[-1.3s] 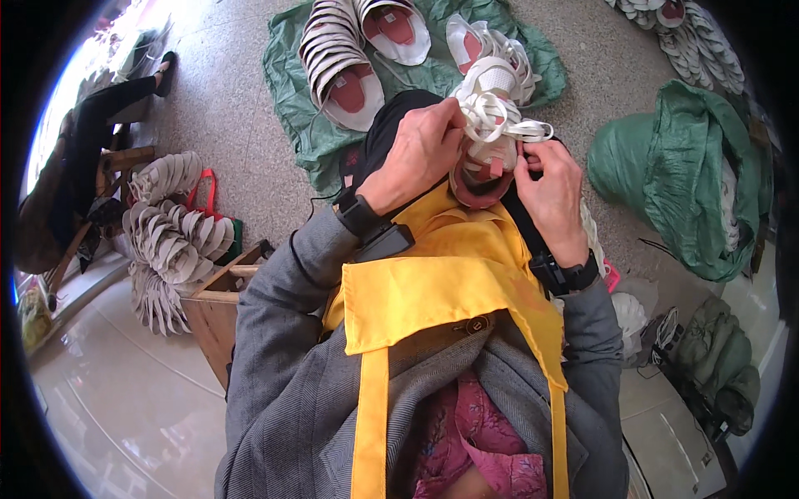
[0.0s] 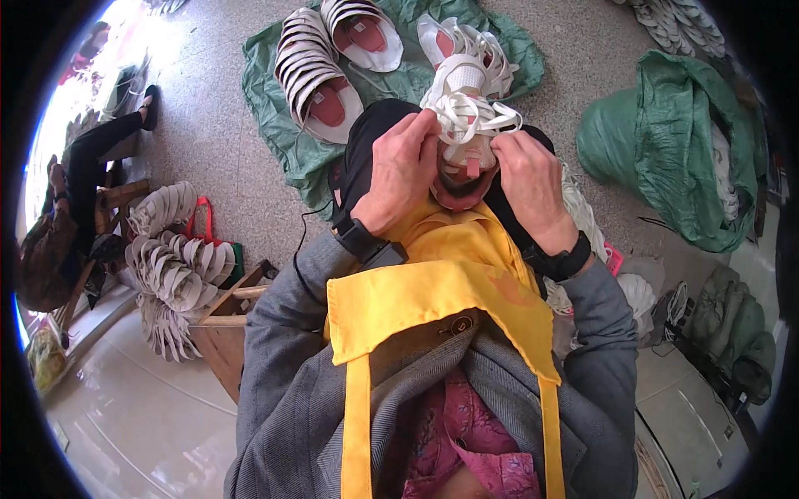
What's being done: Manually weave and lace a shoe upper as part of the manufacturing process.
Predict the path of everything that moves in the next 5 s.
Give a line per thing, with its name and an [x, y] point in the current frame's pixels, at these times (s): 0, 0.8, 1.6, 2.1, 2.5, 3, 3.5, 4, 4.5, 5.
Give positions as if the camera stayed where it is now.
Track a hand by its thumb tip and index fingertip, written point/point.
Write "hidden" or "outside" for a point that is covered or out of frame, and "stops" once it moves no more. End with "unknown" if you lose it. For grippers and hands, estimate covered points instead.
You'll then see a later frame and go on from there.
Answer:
left hand: [430, 134]/[431, 128] [432, 141]/[424, 129] [432, 140]/[423, 129] [440, 137]/[421, 122] [427, 123]/[422, 120] [430, 110]/[424, 136] [432, 120]/[417, 135] [424, 130]/[410, 132] [420, 133]/[405, 125] [479, 188]/[493, 179]
right hand: [502, 150]/[501, 145] [468, 186]/[475, 181] [459, 148]/[466, 144] [492, 205]/[500, 206] [491, 207]/[496, 207] [481, 212]/[486, 211] [526, 144]/[528, 135] [517, 143]/[514, 152] [525, 140]/[520, 135] [524, 139]/[523, 141]

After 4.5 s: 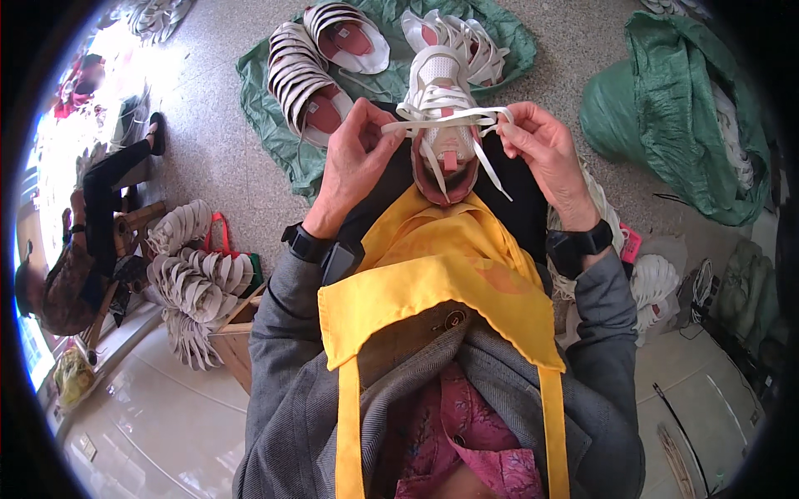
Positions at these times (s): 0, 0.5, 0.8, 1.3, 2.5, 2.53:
left hand: [402, 131]/[387, 125] [466, 179]/[476, 168] [475, 171]/[487, 160] [456, 152]/[464, 139] [437, 149]/[423, 151] [437, 151]/[422, 154]
right hand: [507, 124]/[503, 119] [508, 122]/[508, 125] [506, 112]/[507, 119] [495, 134]/[498, 124] [485, 130]/[496, 129] [486, 130]/[497, 129]

